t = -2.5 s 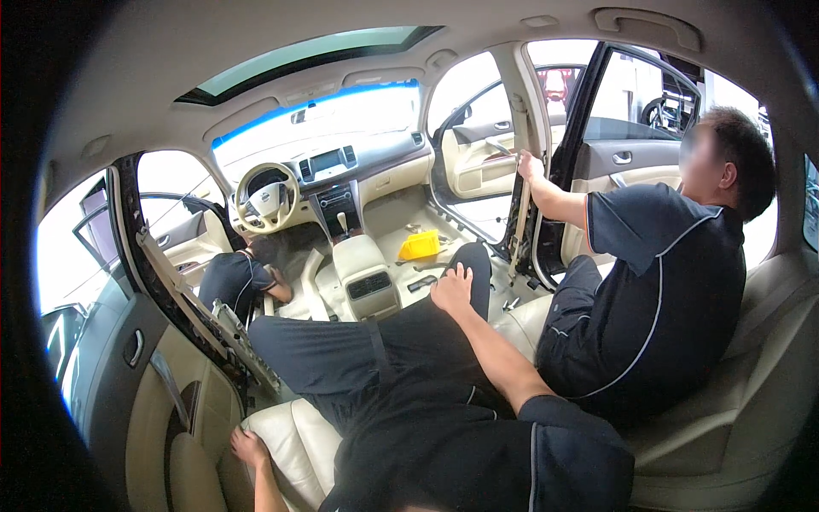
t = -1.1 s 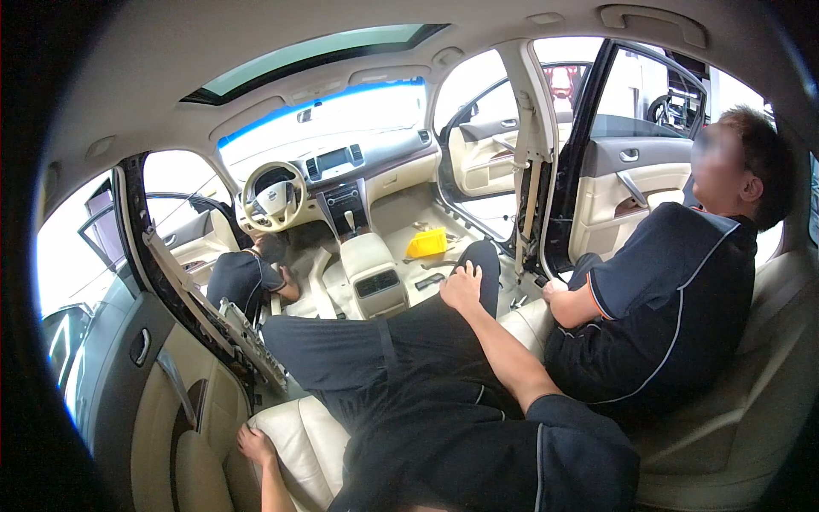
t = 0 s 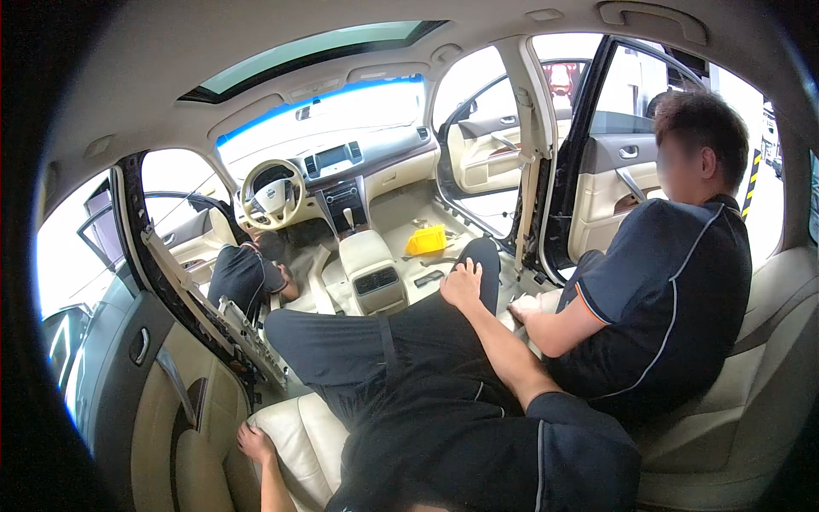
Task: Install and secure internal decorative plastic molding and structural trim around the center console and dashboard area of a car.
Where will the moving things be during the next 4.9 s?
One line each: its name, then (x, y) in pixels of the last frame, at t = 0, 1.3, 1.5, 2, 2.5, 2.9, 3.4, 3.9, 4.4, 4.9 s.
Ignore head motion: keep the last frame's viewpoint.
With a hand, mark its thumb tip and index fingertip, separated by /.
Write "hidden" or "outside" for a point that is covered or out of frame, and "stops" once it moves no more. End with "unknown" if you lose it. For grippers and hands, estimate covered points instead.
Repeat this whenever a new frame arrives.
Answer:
black fabric strap: (386, 342) (386, 362) (391, 374) (376, 352) (379, 354) (373, 351) (358, 355) (374, 356) stops
right hand: (442, 280)/(453, 277) (371, 345)/(375, 338) (363, 364)/(363, 354) (403, 358)/(400, 356) (390, 359)/(384, 356) (378, 350)/(373, 345) (363, 352)/(359, 349) (389, 359)/(386, 354) (386, 368)/(393, 359) (381, 365)/(388, 356)

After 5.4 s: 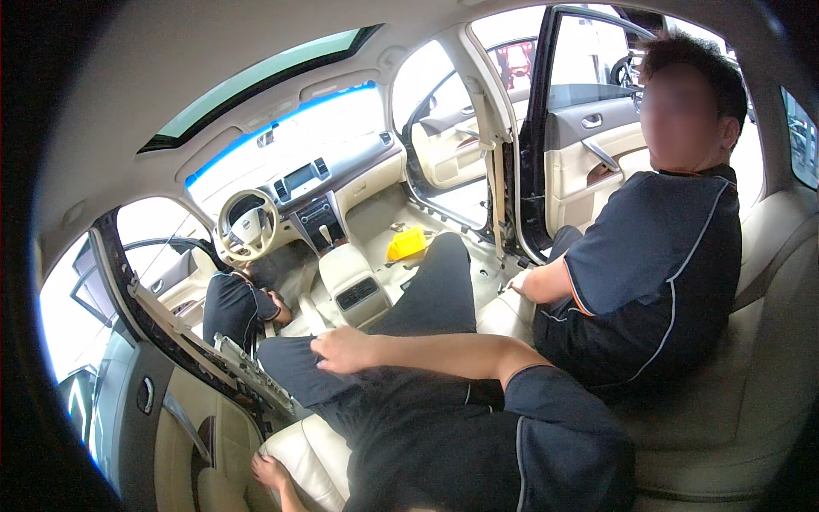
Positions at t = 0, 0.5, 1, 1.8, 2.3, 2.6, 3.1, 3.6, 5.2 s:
black fabric strap: (335, 364) (343, 414) (347, 424) (348, 427) (347, 428) (347, 425) (347, 425) (348, 425) (311, 358)
right hand: (318, 366)/(322, 351) (332, 446)/(335, 443) (332, 439)/(333, 437) (333, 439)/(334, 438) (334, 440)/(334, 437) (338, 427)/(333, 418) (337, 420)/(333, 417) (342, 423)/(337, 418) (318, 359)/(316, 355)

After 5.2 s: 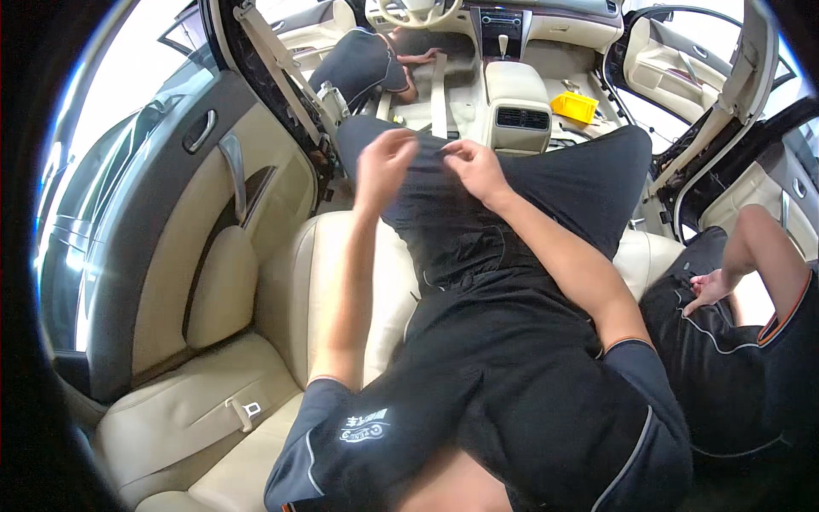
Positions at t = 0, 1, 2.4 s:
black fabric strap: (438, 154) (488, 202) (479, 194)
left hand: (412, 144)/(411, 135) (467, 150)/(477, 143) (464, 148)/(468, 141)
right hand: (447, 160)/(445, 154) (480, 145)/(477, 150) (473, 145)/(476, 144)

